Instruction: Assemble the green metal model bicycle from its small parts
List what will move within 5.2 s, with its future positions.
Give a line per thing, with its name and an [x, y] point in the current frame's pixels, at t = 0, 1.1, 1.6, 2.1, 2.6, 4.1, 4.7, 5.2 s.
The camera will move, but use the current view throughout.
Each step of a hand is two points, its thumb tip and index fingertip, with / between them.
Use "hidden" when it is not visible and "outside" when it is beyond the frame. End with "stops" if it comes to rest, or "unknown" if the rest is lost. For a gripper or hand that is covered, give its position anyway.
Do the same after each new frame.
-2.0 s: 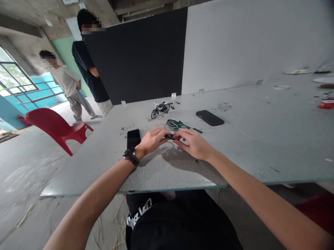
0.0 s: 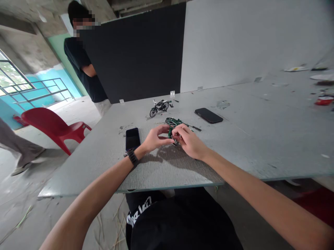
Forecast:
spoked model front wheel with green fork: [173, 136] [173, 133] [171, 131] [174, 133] [175, 137] [175, 138] [172, 130] [174, 129]
left hand: [175, 142]/[172, 128] [173, 138]/[172, 123] [165, 129]/[168, 127] [170, 132]/[168, 125] [174, 138]/[170, 131] [174, 139]/[171, 134] [166, 128]/[166, 125] [168, 129]/[168, 129]
right hand: [176, 135]/[174, 138] [177, 131]/[176, 125] [178, 134]/[174, 134] [180, 130]/[177, 129] [174, 133]/[176, 134] [174, 136]/[175, 138] [178, 130]/[176, 123] [180, 124]/[174, 130]

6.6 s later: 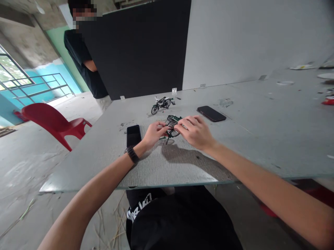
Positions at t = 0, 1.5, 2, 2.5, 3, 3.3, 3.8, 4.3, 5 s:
spoked model front wheel with green fork: [173, 129] [187, 104] [192, 106] [195, 105] [184, 115] [179, 120] [179, 119] stops
green model bicycle frame with rear wheel: [176, 119] [176, 119] [178, 118] [179, 118] [161, 115] [159, 114] [160, 114] [161, 115] [164, 118]
left hand: [169, 126]/[166, 126] [163, 118]/[167, 124] unknown
right hand: [179, 127]/[176, 129] [184, 102]/[183, 106] [188, 102]/[192, 110] [193, 100]/[192, 101] [178, 113]/[178, 112] [174, 119]/[173, 120] [174, 118]/[173, 117] [174, 118]/[172, 116] [176, 116]/[174, 110]

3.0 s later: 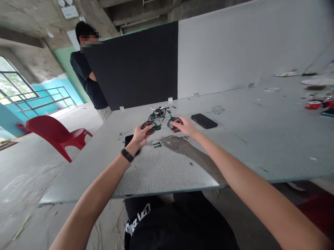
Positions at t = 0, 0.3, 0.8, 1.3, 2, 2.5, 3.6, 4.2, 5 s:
spoked model front wheel with green fork: [175, 124] [171, 128] [171, 128] [171, 128] [172, 126] [170, 129] [170, 130] [167, 132] [166, 131]
green model bicycle frame with rear wheel: [153, 125] [151, 125] [152, 124] [153, 125] [155, 128] [153, 131] [155, 138] [153, 143] [154, 141]
left hand: [154, 125]/[151, 125] [151, 125]/[148, 124] [150, 125]/[148, 125] [151, 126]/[148, 125] [154, 128]/[153, 126] [154, 127]/[153, 126] [155, 127]/[159, 128] [156, 131]/[159, 129] [157, 132]/[162, 125]
right hand: [170, 122]/[170, 121] [166, 128]/[166, 128] [167, 127]/[166, 126] [167, 127]/[165, 125] [168, 125]/[166, 120] [166, 127]/[165, 124] [167, 125]/[165, 124] [164, 129]/[162, 128] [164, 127]/[162, 126]

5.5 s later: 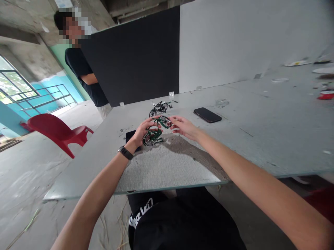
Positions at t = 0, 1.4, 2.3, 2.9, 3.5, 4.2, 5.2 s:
spoked model front wheel with green fork: [165, 122] [166, 123] [163, 122] [155, 127] [156, 129] stops
green model bicycle frame with rear wheel: [153, 135] [153, 135] [151, 135] [145, 136] stops
left hand: [155, 123]/[160, 117] [157, 125]/[161, 118] [155, 124]/[158, 118] [152, 126]/[155, 124] [154, 128]/[156, 129] stops
right hand: [169, 118]/[167, 120] [167, 123]/[167, 120] [175, 118]/[175, 117] [176, 125]/[175, 126] [171, 129]/[168, 131] [150, 119]/[151, 121] [152, 124]/[150, 122]

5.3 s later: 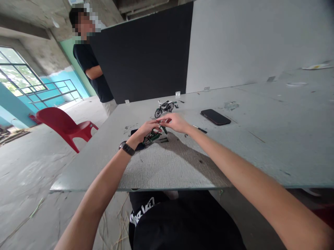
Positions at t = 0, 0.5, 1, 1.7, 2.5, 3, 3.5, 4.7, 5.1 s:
small black-handled screwdriver: [200, 128] [200, 128] [200, 128] [199, 128] [198, 128] [199, 120] [181, 119] [173, 130] [176, 128]
left hand: [161, 129]/[164, 126] [161, 128]/[165, 126] [162, 127]/[163, 115] [161, 128]/[166, 120] stops
right hand: [158, 124]/[156, 121] [159, 124]/[157, 122] [160, 124]/[159, 122] [178, 125]/[175, 126] [195, 128]/[200, 131] [199, 120]/[194, 121] [180, 120]/[178, 122] [174, 132]/[173, 133] [176, 130]/[176, 131]

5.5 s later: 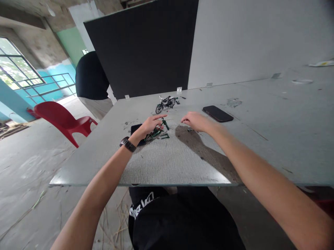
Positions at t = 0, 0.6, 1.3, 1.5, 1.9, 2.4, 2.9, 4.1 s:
small black-handled screwdriver: [184, 122] [180, 124] [182, 125] [182, 125] [181, 125] [181, 125] [172, 118] [169, 120]
right hand: [184, 121]/[181, 124] [182, 126]/[178, 127] [183, 126]/[179, 128] [182, 126]/[179, 128] [183, 126]/[180, 128] [184, 126]/[179, 127] [171, 119]/[168, 121] [167, 120]/[165, 122]

